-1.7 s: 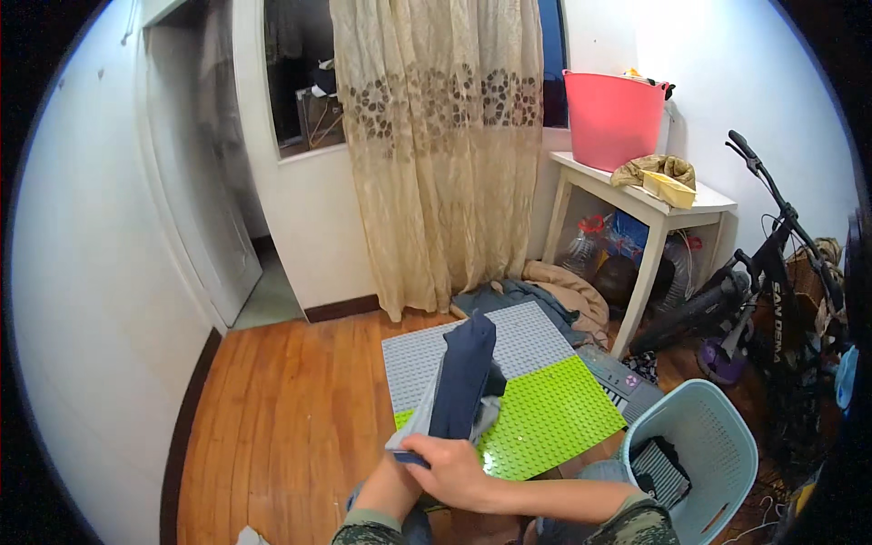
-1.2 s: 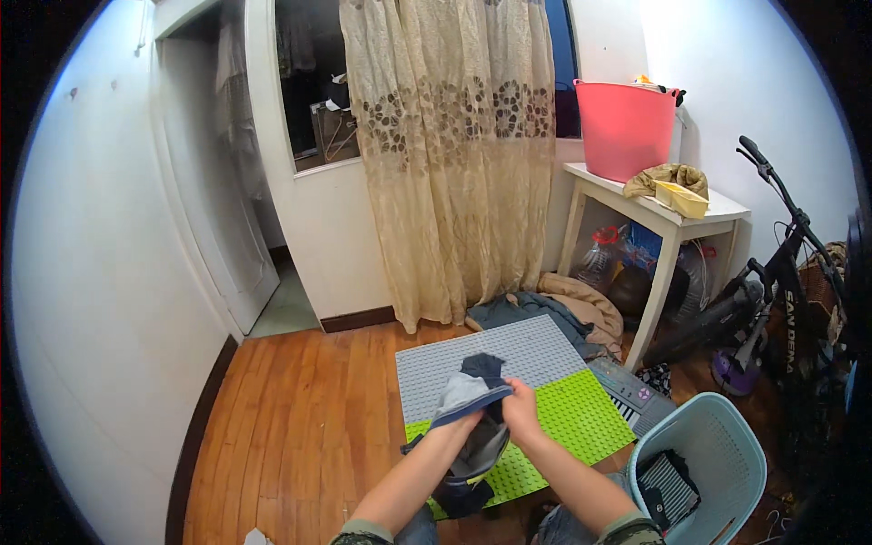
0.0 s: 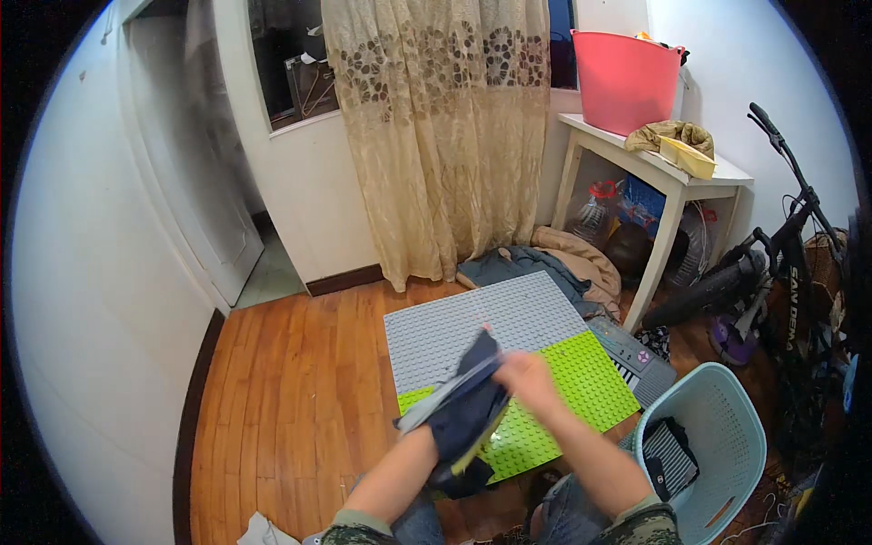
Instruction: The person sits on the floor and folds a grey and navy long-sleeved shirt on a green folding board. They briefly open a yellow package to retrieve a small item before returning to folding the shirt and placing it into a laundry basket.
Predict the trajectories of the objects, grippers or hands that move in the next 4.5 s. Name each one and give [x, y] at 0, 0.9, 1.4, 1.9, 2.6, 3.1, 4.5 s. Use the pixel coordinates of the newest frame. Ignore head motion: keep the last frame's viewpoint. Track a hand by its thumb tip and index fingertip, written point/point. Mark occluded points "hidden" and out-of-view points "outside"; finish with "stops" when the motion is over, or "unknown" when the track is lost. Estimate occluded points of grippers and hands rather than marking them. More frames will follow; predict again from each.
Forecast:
grey and navy long-sleeved shirt: [461, 413] [487, 414] [480, 417] [501, 331] [530, 364] [515, 397] [517, 415]
left hand: [507, 372]/[512, 344] [496, 371]/[495, 368] [492, 358]/[490, 356] [430, 263]/[439, 263] [504, 396]/[505, 378] [512, 356]/[525, 347] [505, 435]/[520, 410]
right hand: [497, 379]/[495, 382] [507, 367]/[512, 359] [506, 382]/[520, 352] [557, 227]/[552, 228] [508, 371]/[504, 361] [444, 496]/[427, 490] [604, 324]/[593, 321]

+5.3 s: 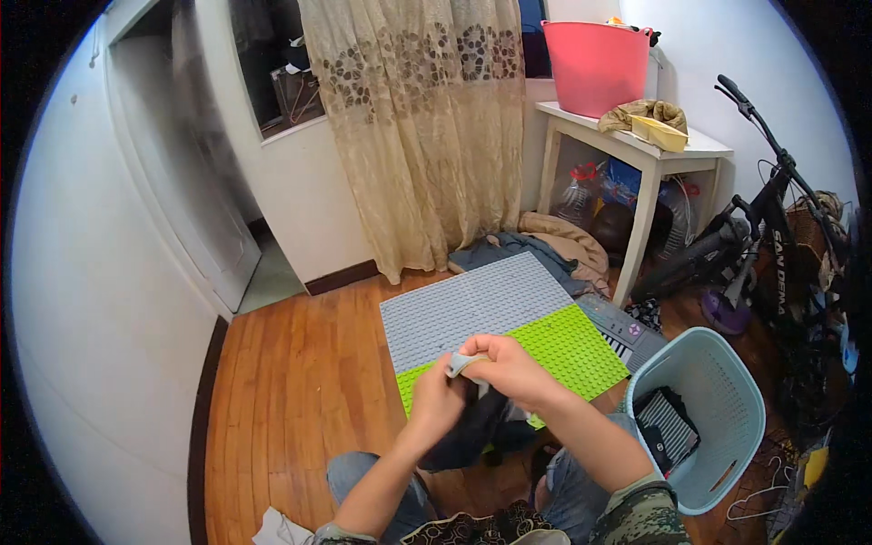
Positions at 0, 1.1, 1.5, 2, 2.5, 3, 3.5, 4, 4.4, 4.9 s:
grey and navy long-sleeved shirt: [474, 420] [480, 414] [448, 412] [461, 416] [518, 364] [523, 369] [504, 451] [455, 340] [461, 331] [484, 303]
left hand: [457, 375]/[454, 363] [455, 365]/[462, 359] [459, 352]/[470, 342] [504, 364]/[507, 331] [348, 429]/[354, 431] [409, 442]/[403, 410] [473, 457]/[496, 430] [359, 291]/[358, 285] [333, 296]/[333, 290] [431, 299]/[440, 259]
right hand: [465, 368]/[461, 362] [464, 345]/[467, 346] outside/[383, 535] [480, 372]/[479, 368] [612, 254]/[606, 259] [561, 224]/[563, 247] [549, 339]/[510, 364] [554, 288]/[561, 265] [576, 266]/[564, 237] [547, 183]/[549, 181]

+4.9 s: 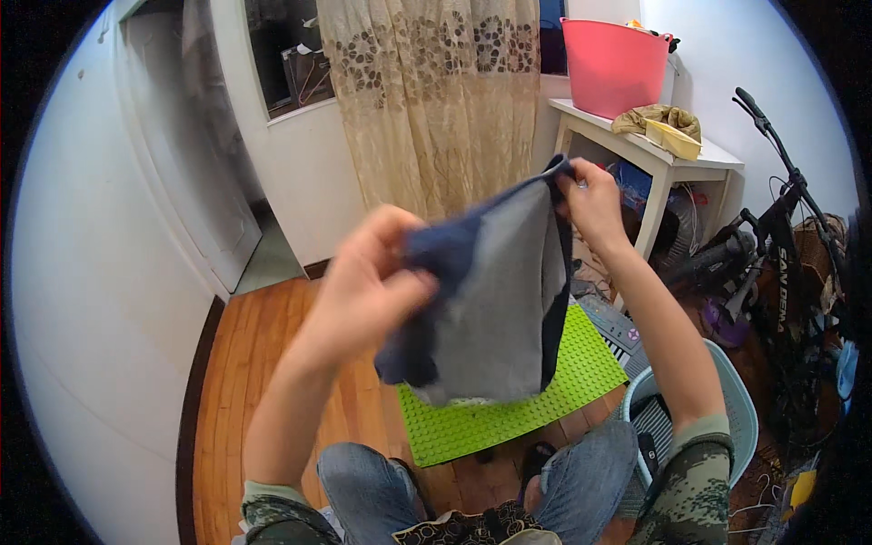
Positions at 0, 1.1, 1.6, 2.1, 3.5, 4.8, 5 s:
grey and navy long-sleeved shirt: [488, 300] [407, 420] [458, 356] [489, 322] [486, 317] [470, 197] [467, 191]
left hand: [434, 294]/[447, 252] [366, 376]/[374, 366] [347, 262]/[338, 257] [459, 391]/[452, 369] [434, 340]/[426, 340] [326, 153]/[337, 144] [322, 190]/[336, 184]
right hand: [559, 180]/[561, 178] [488, 430]/[481, 414] [559, 265]/[562, 253] [555, 356]/[548, 341] [554, 348]/[555, 333] [594, 116]/[591, 113] [593, 142]/[592, 137]

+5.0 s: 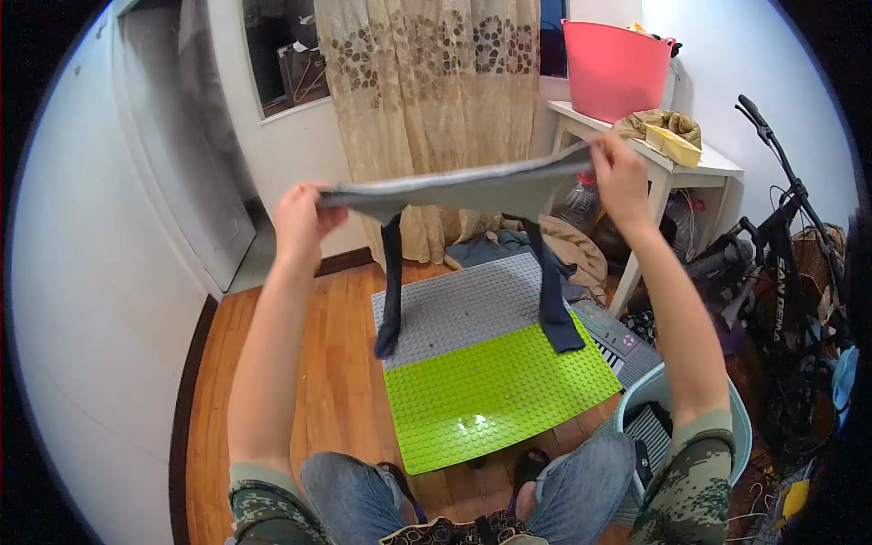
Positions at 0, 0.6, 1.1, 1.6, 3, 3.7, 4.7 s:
grey and navy long-sleeved shirt: [463, 198] [471, 358] [471, 368] [472, 371] [477, 364] [470, 371] [466, 371]
left hand: [315, 194]/[329, 188] [390, 435]/[394, 433] [465, 393]/[464, 390] [507, 357]/[507, 333] [433, 300]/[449, 290] [398, 336]/[396, 329] [373, 357]/[372, 373]
right hand: [595, 149]/[593, 145] [568, 399]/[568, 397] [577, 344]/[590, 340] [647, 313]/[652, 308] [475, 366]/[473, 344] [491, 340]/[500, 321] [482, 328]/[488, 306]

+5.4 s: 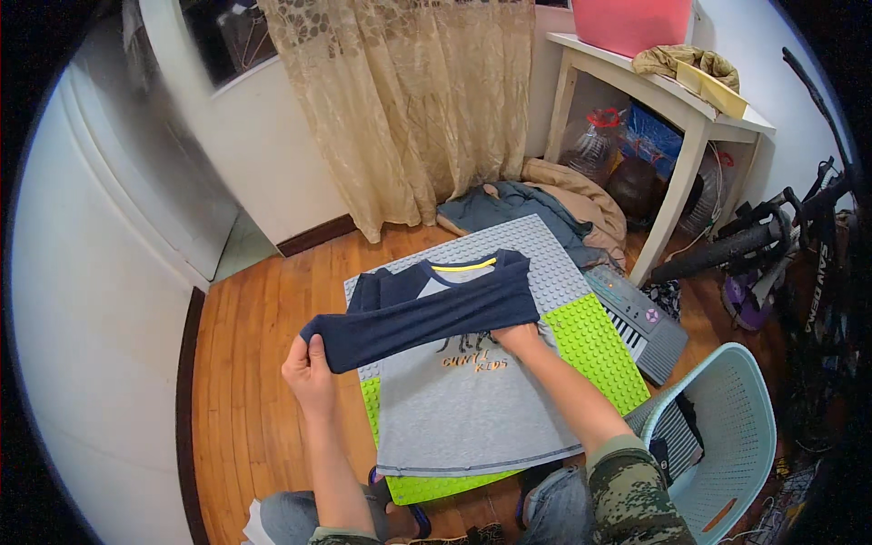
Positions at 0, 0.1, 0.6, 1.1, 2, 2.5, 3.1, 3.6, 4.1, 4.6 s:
grey and navy long-sleeved shirt: [466, 368] [467, 367] [478, 364] [476, 365] [478, 364] [479, 366] [486, 365] [484, 368] [477, 365] [442, 363]
left hand: [314, 336]/[323, 329] [319, 338]/[329, 333] [380, 307]/[390, 305] [384, 316]/[392, 322] [390, 327]/[395, 327] [379, 308]/[384, 311] [397, 324]/[385, 318] [404, 325]/[392, 320] [352, 330]/[336, 334] [250, 291]/[248, 288]
right hand: [486, 314]/[490, 286] [488, 314]/[491, 286] [515, 296]/[520, 276] [525, 326]/[531, 309] [554, 268]/[557, 267] [558, 315]/[558, 312] [547, 274]/[549, 270] [502, 314]/[512, 288] [491, 320]/[504, 290] [444, 323]/[457, 295]

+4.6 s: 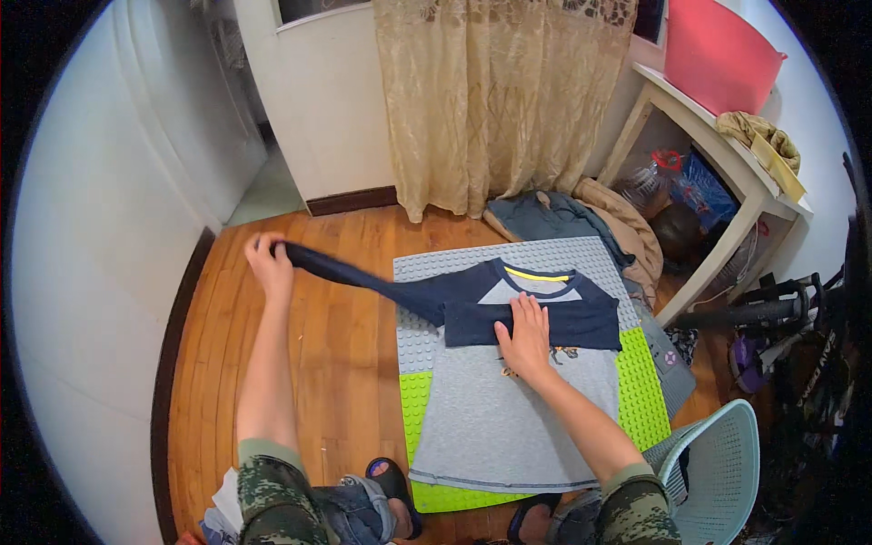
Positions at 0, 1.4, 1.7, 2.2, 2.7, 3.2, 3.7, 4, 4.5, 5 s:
grey and navy long-sleeved shirt: [515, 373] [517, 373] [509, 374] [516, 375] [516, 375] [513, 375] [528, 394] [523, 413] [507, 377] [501, 381]
left hand: [282, 245]/[281, 241] [470, 320]/[461, 300] [482, 351]/[468, 336] [487, 339]/[485, 307] [429, 400]/[422, 362] [426, 448]/[403, 439] [397, 461]/[408, 463] [374, 417]/[381, 430] [401, 316]/[413, 321] [465, 334]/[459, 315]
right hand: [498, 326]/[515, 299] [589, 303]/[592, 297] [595, 312]/[601, 302] [558, 333]/[568, 304] [598, 383]/[615, 353] [593, 455]/[608, 452] [649, 439]/[636, 436] [670, 399]/[652, 398] [601, 312]/[588, 318] [534, 335]/[537, 319]

